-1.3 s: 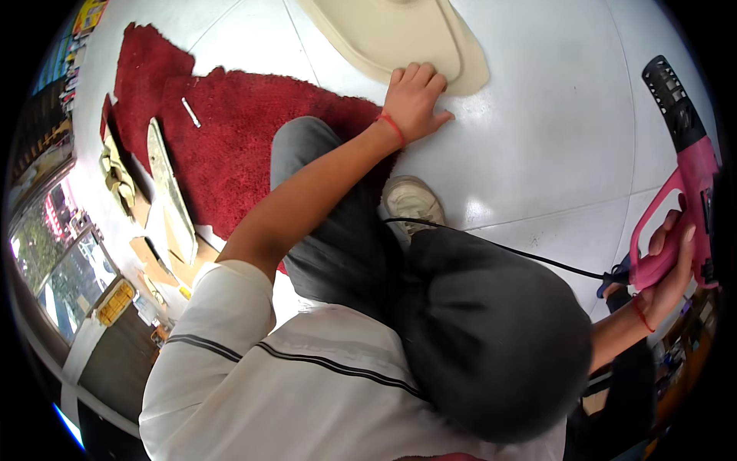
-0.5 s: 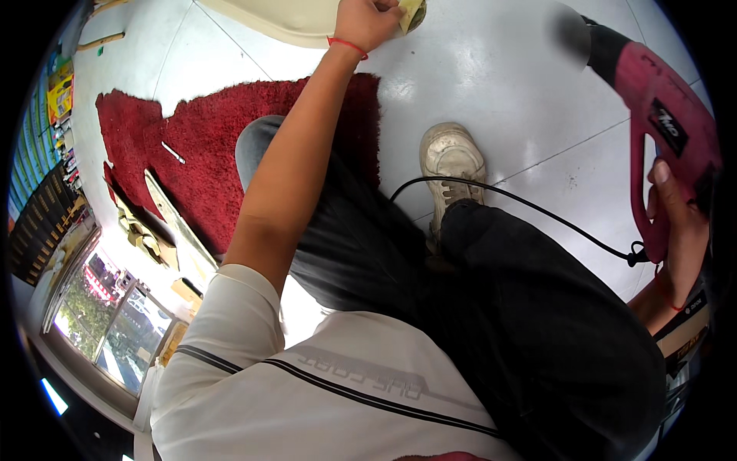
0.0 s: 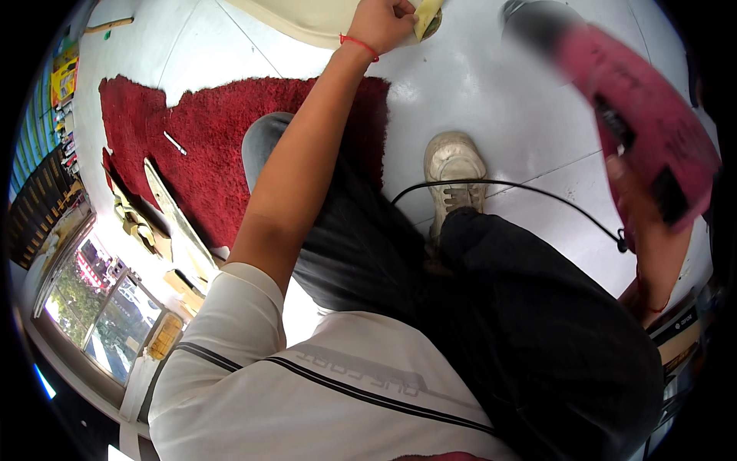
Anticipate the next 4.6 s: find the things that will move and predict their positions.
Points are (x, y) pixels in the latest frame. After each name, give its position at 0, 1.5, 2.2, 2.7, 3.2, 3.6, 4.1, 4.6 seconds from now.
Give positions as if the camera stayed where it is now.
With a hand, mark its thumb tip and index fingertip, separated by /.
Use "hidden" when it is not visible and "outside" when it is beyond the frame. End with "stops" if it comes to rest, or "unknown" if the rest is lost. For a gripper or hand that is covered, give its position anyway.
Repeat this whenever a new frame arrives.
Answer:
pink heat gun: (633, 109) (605, 152) (690, 124) (618, 101) (618, 97) (616, 102) (593, 99) (614, 100)
beige leather-covered panel: (322, 16) (388, 22) (327, 11) (319, 18) (319, 20) (321, 21) (339, 19) (339, 19)
left hand: (412, 16)/(406, 14) (385, 51)/(381, 34) (416, 9)/(415, 11) (390, 21)/(390, 23) (390, 21)/(390, 24) (391, 17)/(392, 21) (390, 61)/(377, 31) (441, 104)/(411, 50)
right hand: (613, 157)/(634, 111) (608, 203)/(632, 156) (677, 161)/(681, 168) (613, 156)/(628, 111) (611, 150)/(631, 114) (610, 162)/(627, 116) (582, 162)/(602, 115) (617, 155)/(624, 132)

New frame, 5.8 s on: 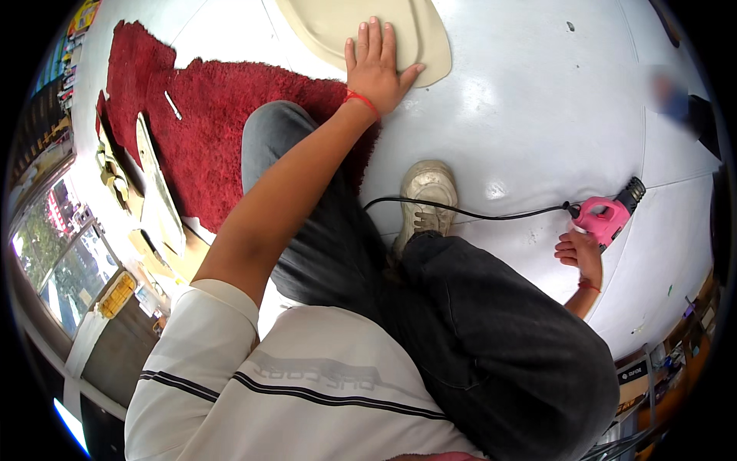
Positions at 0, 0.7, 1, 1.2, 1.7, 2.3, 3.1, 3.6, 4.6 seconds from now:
beige leather-covered panel: (363, 25) (363, 25) (363, 25) (363, 25) (363, 25) (363, 25) (363, 25) (386, 56) (358, 44)
left hand: (421, 66)/(387, 23) (423, 77)/(380, 33) (418, 73)/(392, 31) (398, 76)/(391, 35) (399, 74)/(389, 33) unknown
right hand: (570, 223)/(562, 237) (427, 27)/outside (422, 69)/(443, 36) (420, 64)/(442, 24) (416, 61)/(460, 13) (414, 64)/(448, 16) (443, 66)/(473, 32) (443, 64)/(447, 70) (422, 65)/(410, 62)

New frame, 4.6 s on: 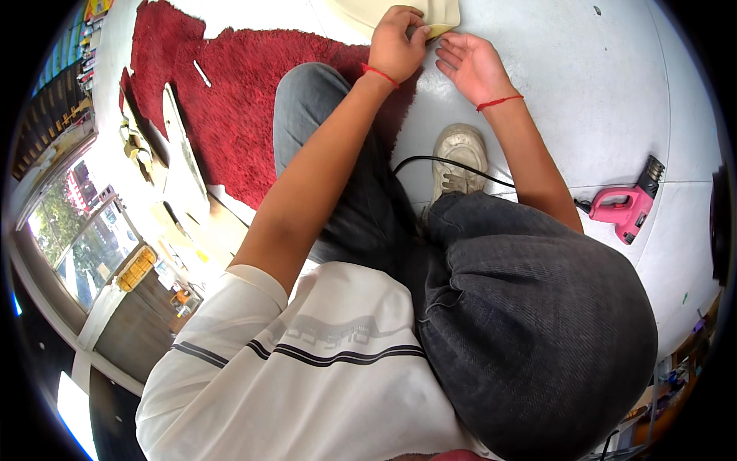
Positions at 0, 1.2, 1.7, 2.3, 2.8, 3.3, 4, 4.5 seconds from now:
beige leather-covered panel: (391, 9) outside outside outside (421, 15) (417, 26) (422, 27) (423, 30)
left hand: (428, 28)/(424, 25) outside outside (429, 20)/(427, 18) (433, 35)/(440, 30) (449, 57)/(448, 48) (436, 60)/(445, 57) (451, 62)/(456, 60)
right hand: (451, 34)/(439, 33) outside outside (470, 7)/(466, 2) (500, 46)/(482, 36) (464, 50)/(464, 42) (454, 58)/(464, 41) (471, 53)/(470, 50)

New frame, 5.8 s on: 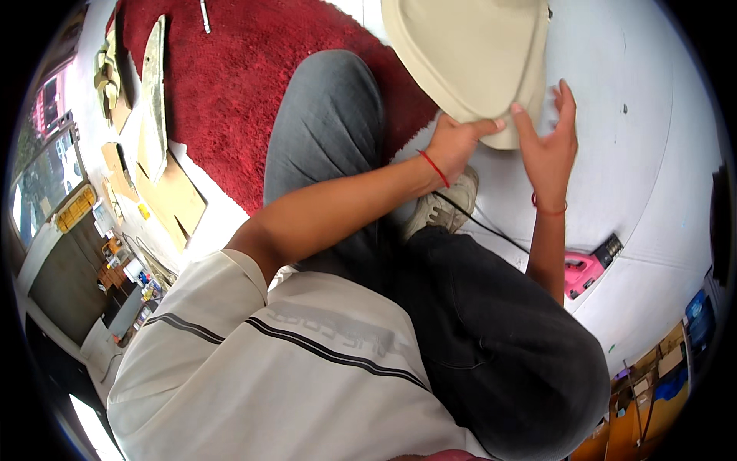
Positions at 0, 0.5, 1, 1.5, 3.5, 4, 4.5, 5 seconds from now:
pink heat gun: (585, 270) (585, 270) (585, 270) (585, 270) (585, 270) (586, 266) (622, 298) (670, 220)
beige leather-covered panel: (470, 52) (465, 23) (475, 7) (485, 26) (539, 39) stops
left hand: (503, 121)/(501, 108) (492, 125)/(498, 111) (493, 128)/(495, 104) (498, 138)/(497, 105) (523, 63)/(528, 50) (523, 67)/(522, 56) (522, 36)/(527, 25) outside
right hand: (526, 106)/(561, 84) (481, 154)/(480, 103) (445, 85)/(453, 41) (449, 109)/(469, 62) (585, 215)/(588, 211) (567, 276)/(561, 275) (601, 294)/(600, 288) (625, 253)/(633, 249)

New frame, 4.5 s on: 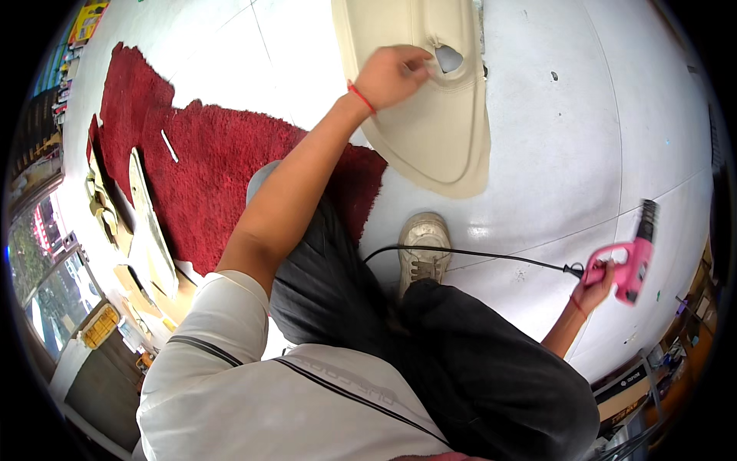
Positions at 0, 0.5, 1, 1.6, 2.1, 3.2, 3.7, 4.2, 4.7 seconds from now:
pink heat gun: (629, 259) (599, 181) (529, 183) (565, 205) (638, 239) (543, 198) (608, 187) hidden hidden
beige leather-covered panel: (417, 75) (417, 75) (417, 75) (417, 75) (417, 75) (417, 75) (417, 75) (438, 40) (508, 65)
left hand: (425, 69)/(426, 55) (396, 27)/(397, 27) (401, 21)/(402, 9) (413, 39)/(420, 38) (436, 45)/(443, 46) (406, 16)/(393, 11) (443, 5)/outside (463, 39)/(416, 4) (506, 59)/(518, 24)
right hand: (614, 263)/(611, 257) (603, 223)/(610, 214) (556, 229)/(563, 218) (568, 241)/(575, 232) (621, 253)/(624, 249) (550, 240)/(559, 221) (566, 221)/(583, 207) (590, 86)/(594, 94) (643, 190)/(644, 188)

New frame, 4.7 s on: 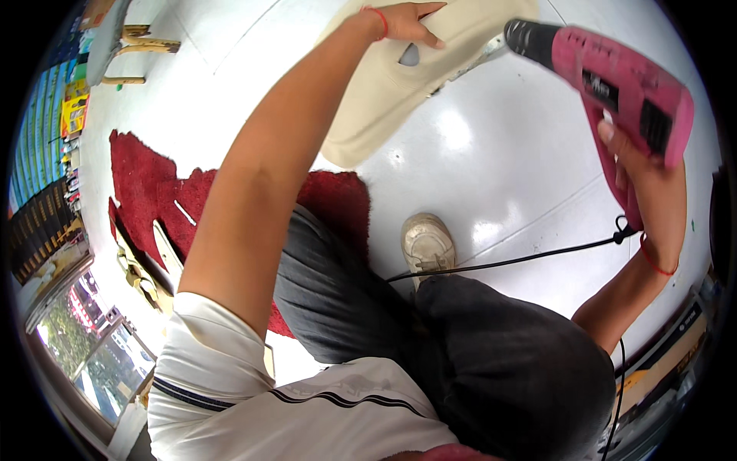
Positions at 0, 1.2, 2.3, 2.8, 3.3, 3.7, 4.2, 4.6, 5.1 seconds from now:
pink heat gun: (613, 86) (627, 185) (591, 203) (582, 216) (577, 225) (582, 214) (551, 206) (517, 210) (517, 207)
beige leather-covered panel: (409, 58) (458, 80) (458, 80) (458, 80) (420, 73) (413, 68) (430, 87) (413, 98) (413, 98)
left hand: (438, 45)/(441, 5) (445, 24)/(446, 10) (515, 61)/(496, 34) (509, 68)/(495, 36) (494, 77)/(499, 34) (499, 60)/(496, 31) (418, 67)/(410, 31) (343, 60)/(347, 47) (353, 79)/(350, 58)
right hand: (603, 117)/(610, 115) (592, 217)/(614, 196) (582, 239)/(596, 219) (573, 253)/(587, 231) (568, 262)/(582, 243) (572, 254)/(587, 228) (545, 239)/(557, 222) (527, 246)/(539, 219) (522, 240)/(530, 215)

